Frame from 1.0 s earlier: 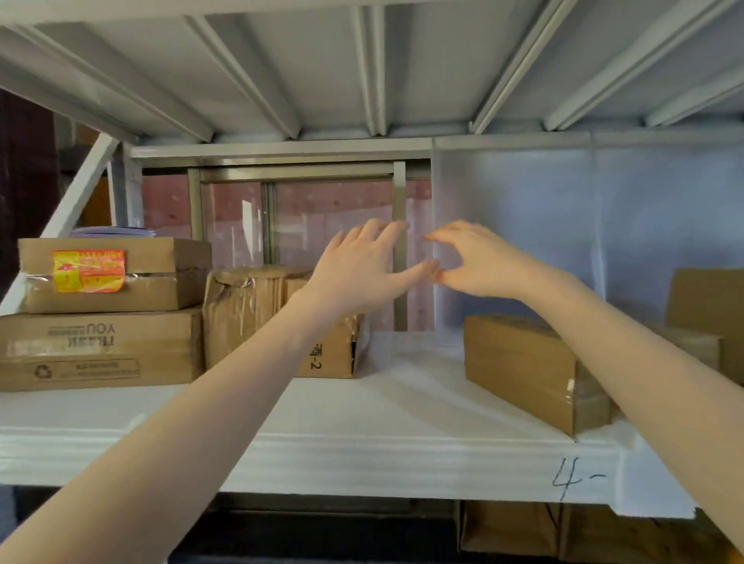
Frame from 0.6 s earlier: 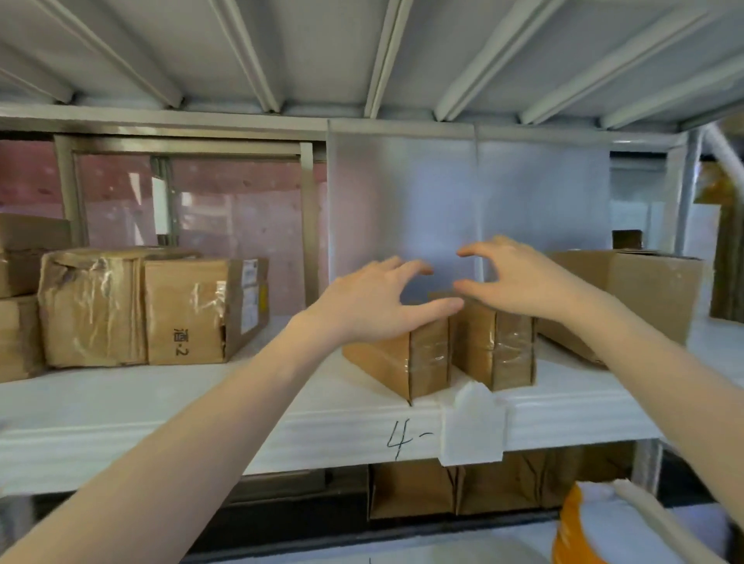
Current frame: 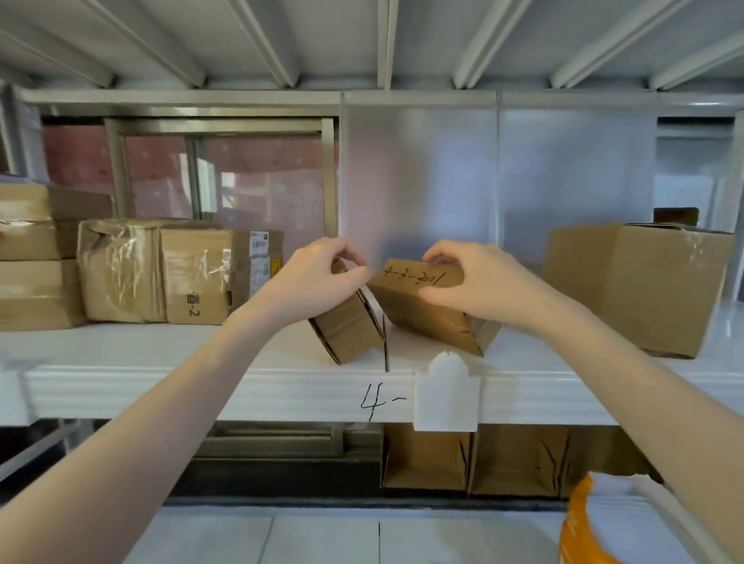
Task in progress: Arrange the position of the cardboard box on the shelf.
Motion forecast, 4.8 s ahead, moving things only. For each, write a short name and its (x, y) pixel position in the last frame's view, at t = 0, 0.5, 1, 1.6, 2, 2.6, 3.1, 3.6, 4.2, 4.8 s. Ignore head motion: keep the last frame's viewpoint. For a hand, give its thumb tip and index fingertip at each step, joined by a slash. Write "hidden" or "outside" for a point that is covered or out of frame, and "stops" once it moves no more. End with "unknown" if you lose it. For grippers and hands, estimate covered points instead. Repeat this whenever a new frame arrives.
small cardboard box with white label, marked 4-4004: (343, 322) (333, 327) (346, 326) (355, 310) (345, 314) (163, 264) outside outside outside outside
small cardboard box with white label, marked 3-3001: (435, 305) (427, 315) (453, 285) (418, 227) (421, 230) (259, 198) outside outside outside outside
left hand: (365, 268)/(369, 266) (337, 267)/(335, 273) (365, 257)/(357, 245) (336, 279)/(324, 252) (364, 303)/(331, 228) (179, 260)/(168, 201) outside outside outside (143, 268)/(157, 205)
right hand: (419, 289)/(416, 263) (402, 297)/(411, 260) (438, 299)/(455, 244) (404, 265)/(431, 188) (414, 276)/(443, 178) (260, 256)/(299, 164) (10, 284)/(10, 178) outside outside (201, 281)/(211, 213)

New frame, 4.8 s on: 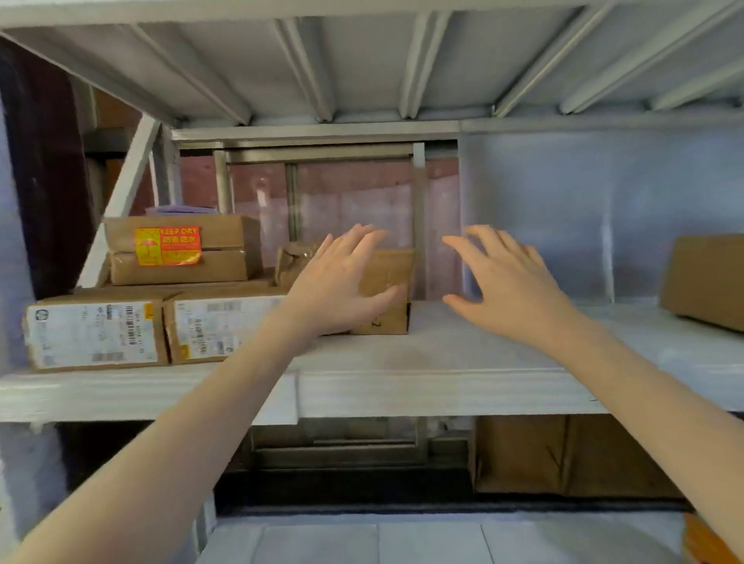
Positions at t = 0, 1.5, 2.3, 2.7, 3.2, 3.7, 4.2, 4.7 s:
larger brown cardboard box with white label: (709, 280) outside (535, 212) (405, 160) (215, 145) (153, 180) (158, 231) (155, 231)
left hand: (406, 285)/(390, 231) outside/(736, 211) (514, 184)/(442, 197) (354, 170)/(317, 160) (180, 178)/(90, 159) (75, 193)/(23, 179) (101, 244)/(82, 258) (128, 269)/(31, 220)
right hand: (443, 295)/(444, 236) (737, 288)/outside (522, 308)/(494, 268) (486, 211)/(499, 162) (280, 190)/(329, 148) (214, 155)/(257, 118) (197, 208)/(229, 174) (195, 255)/(237, 182)

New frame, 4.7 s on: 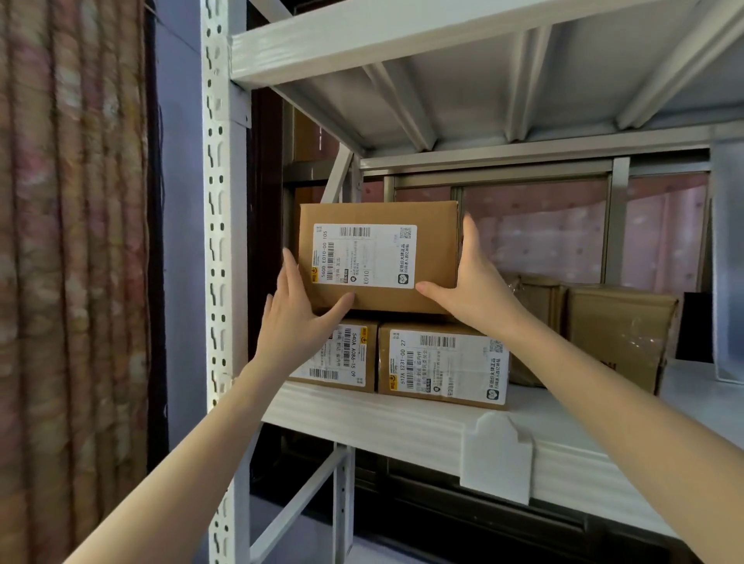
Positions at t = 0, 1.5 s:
left hand: (353, 292)/(285, 243) (375, 317)/(352, 254)
right hand: (415, 284)/(461, 209) (441, 308)/(468, 226)

